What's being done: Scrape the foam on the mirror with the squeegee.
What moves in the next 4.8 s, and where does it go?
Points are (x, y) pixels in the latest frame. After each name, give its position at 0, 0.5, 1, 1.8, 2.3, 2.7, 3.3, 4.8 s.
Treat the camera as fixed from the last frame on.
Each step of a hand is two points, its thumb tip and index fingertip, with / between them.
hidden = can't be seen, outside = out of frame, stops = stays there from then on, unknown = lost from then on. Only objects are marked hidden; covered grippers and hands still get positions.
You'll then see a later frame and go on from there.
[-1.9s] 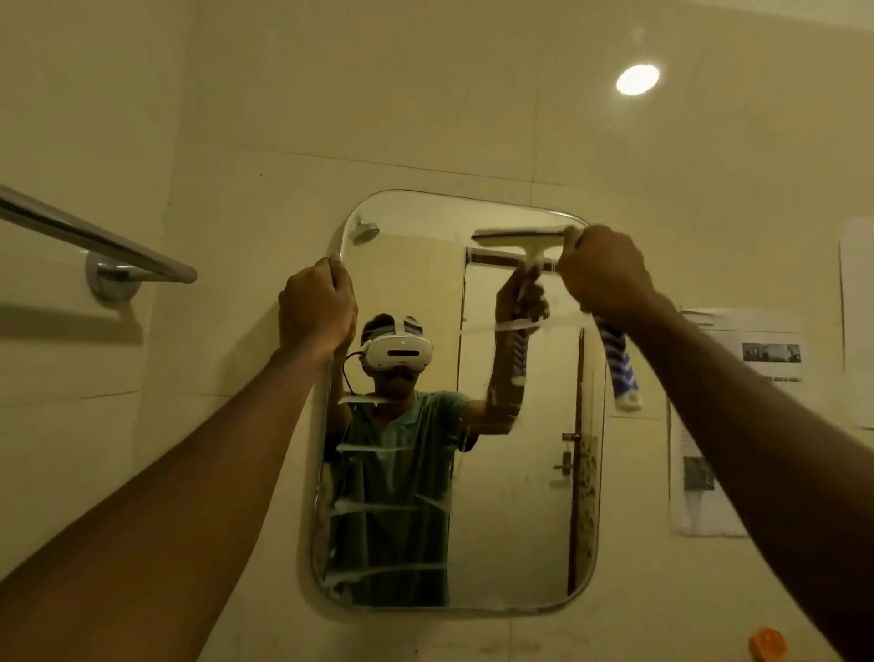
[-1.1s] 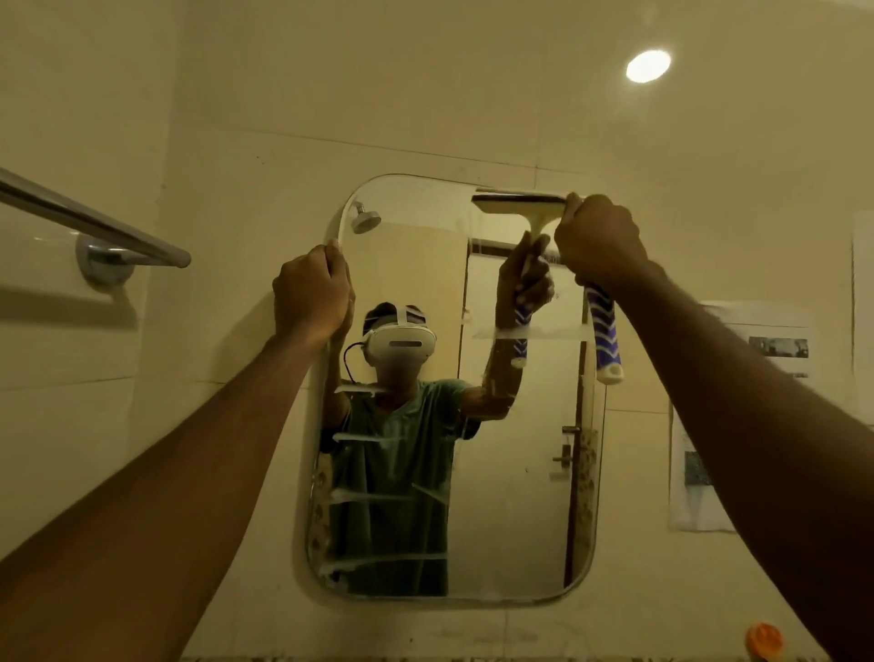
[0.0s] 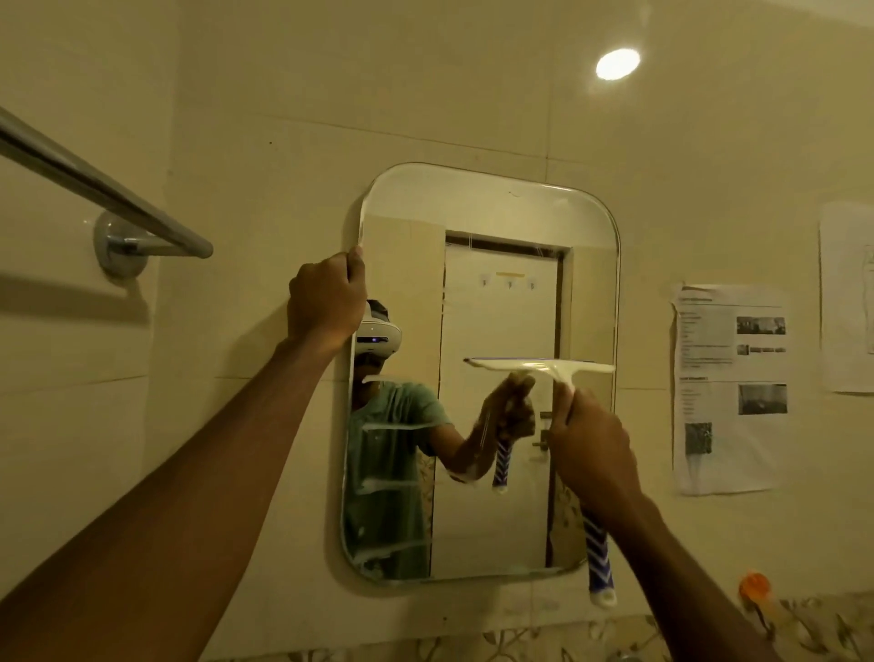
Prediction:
white squeegee with blue patterned handle: (578, 444) (532, 331) (533, 309) (476, 379) (516, 433) (533, 381) (499, 396) (472, 472)
left hand: (353, 240)/(352, 276) (353, 246)/(353, 286) (352, 249)/(352, 296) (334, 261)/(349, 307) (338, 293)/(346, 335) (334, 293)/(351, 340) (337, 297)/(348, 337) (329, 325)/(347, 360)
right hand: (553, 383)/(551, 410) (507, 274)/(510, 292) (506, 235)/(502, 274) (435, 342)/(446, 354) (468, 419)/(466, 389) (485, 369)/(491, 369) (455, 373)/(459, 385) (435, 457)/(437, 441)

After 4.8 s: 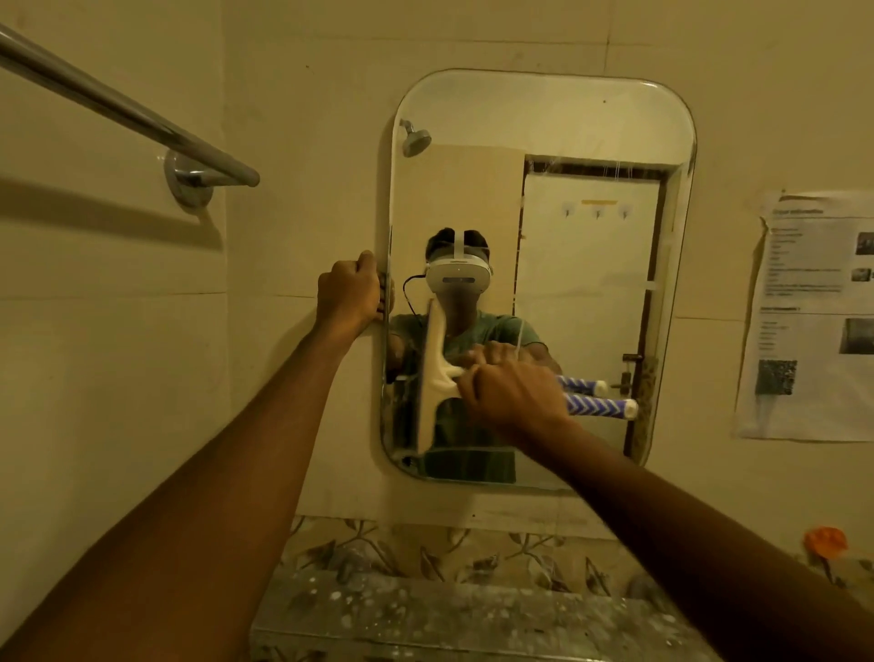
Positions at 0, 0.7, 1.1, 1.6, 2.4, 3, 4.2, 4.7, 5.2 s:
white squeegee with blue patterned handle: (498, 390) (492, 427) (522, 439) (497, 424) (525, 449) (585, 449) (532, 390) (596, 199) (568, 379)
left hand: (365, 248)/(384, 282) (364, 266)/(384, 296) (363, 273)/(384, 306) (365, 273)/(385, 304) (365, 274)/(387, 304) (364, 272)/(386, 303) (386, 194)/(390, 216) (384, 121)/(389, 154) (384, 129)/(391, 156)
right hand: (461, 373)/(469, 361) (453, 411)/(468, 414) (482, 428)/(505, 451) (463, 414)/(473, 404) (489, 435)/(498, 436) (552, 426)/(563, 446) (505, 361)/(510, 365) (590, 105)/(568, 162) (546, 331)/(544, 352)

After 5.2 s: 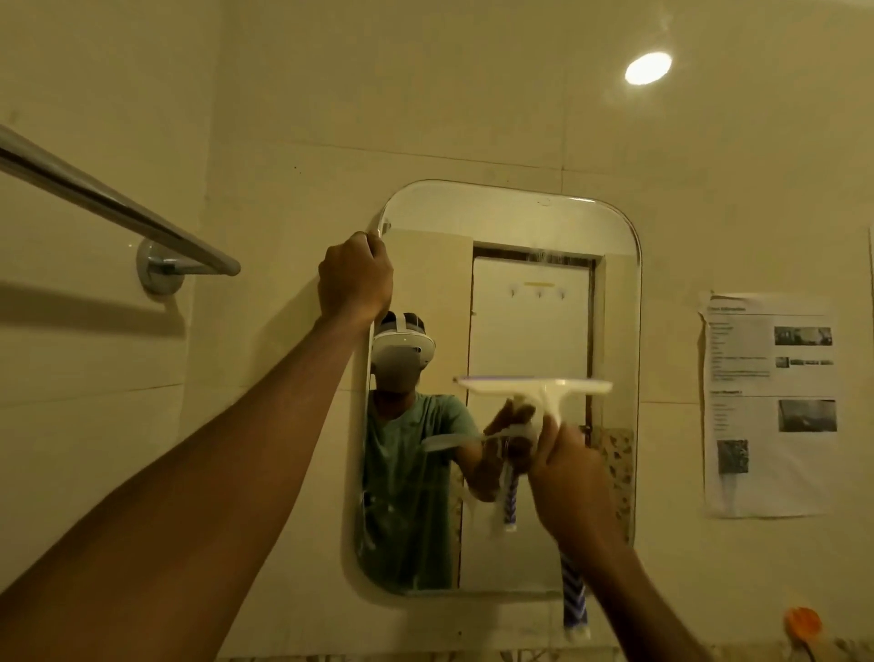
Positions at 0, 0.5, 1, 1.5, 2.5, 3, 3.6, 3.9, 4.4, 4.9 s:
white squeegee with blue patterned handle: (560, 471) (596, 296) (556, 476) (582, 515) (517, 512) outside (472, 453) (467, 558) (487, 502) (500, 621)
left hand: (370, 227)/(373, 249) (368, 254)/(371, 282) (370, 283)/(365, 312) (369, 347)/(366, 376) (357, 383)/(358, 420) (356, 385)/(362, 415) (343, 371)/(367, 424) (344, 378)/(362, 425) (347, 382)/(362, 423) (347, 385)/(362, 425)
right hand: (535, 421)/(532, 442) (584, 221)/(570, 269) (553, 430)/(540, 451) (575, 451)/(553, 480) (510, 444)/(496, 473) (495, 641)/outside (463, 373)/(447, 411) (442, 492)/(437, 509) (480, 433)/(466, 463) (487, 554)/(472, 588)

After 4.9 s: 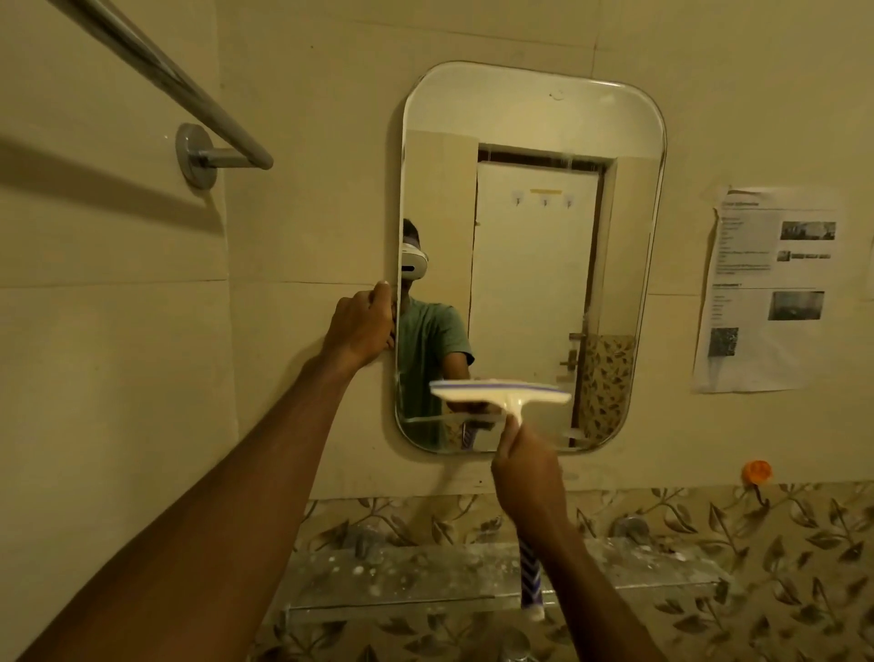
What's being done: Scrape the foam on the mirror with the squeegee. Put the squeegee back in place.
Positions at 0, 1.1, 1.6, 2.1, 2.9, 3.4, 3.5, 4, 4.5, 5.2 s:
white squeegee with blue patterned handle: (519, 464) (556, 442) (575, 458) (519, 445) (465, 452) (474, 478) (476, 477) (574, 490) (661, 520) outside
left hand: (381, 279)/(397, 315) (390, 334)/(395, 369) (387, 348)/(397, 381) (374, 314)/(388, 355) (386, 318)/(397, 351) (379, 339)/(393, 378) (375, 340)/(392, 378) (387, 356)/(385, 373) (410, 375)/(381, 375) (652, 600)/(621, 555)
right hand: (509, 416)/(495, 443) (556, 396)/(539, 424) (576, 410)/(558, 436) (511, 403)/(495, 426) (430, 435)/(444, 441) (435, 472)/(447, 472) (435, 470)/(449, 467) (538, 483)/(550, 482) (617, 496)/(627, 505) (784, 598)/(792, 643)

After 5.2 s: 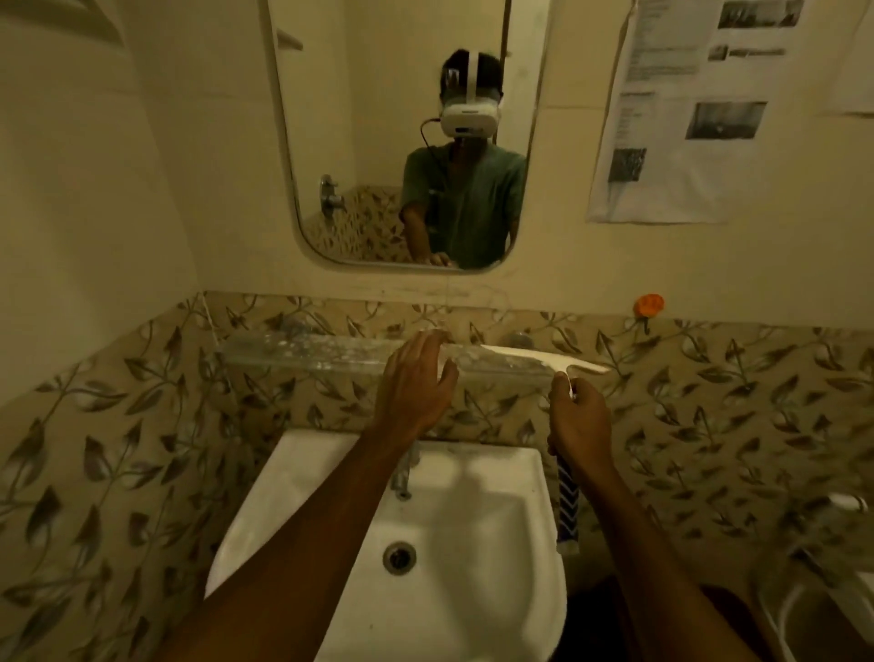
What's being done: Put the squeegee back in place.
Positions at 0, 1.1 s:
white squeegee with blue patterned handle: (564, 420) outside
left hand: (451, 360)/(446, 334) (742, 619)/(715, 589)
right hand: (563, 372)/(558, 401) (792, 619)/(785, 640)

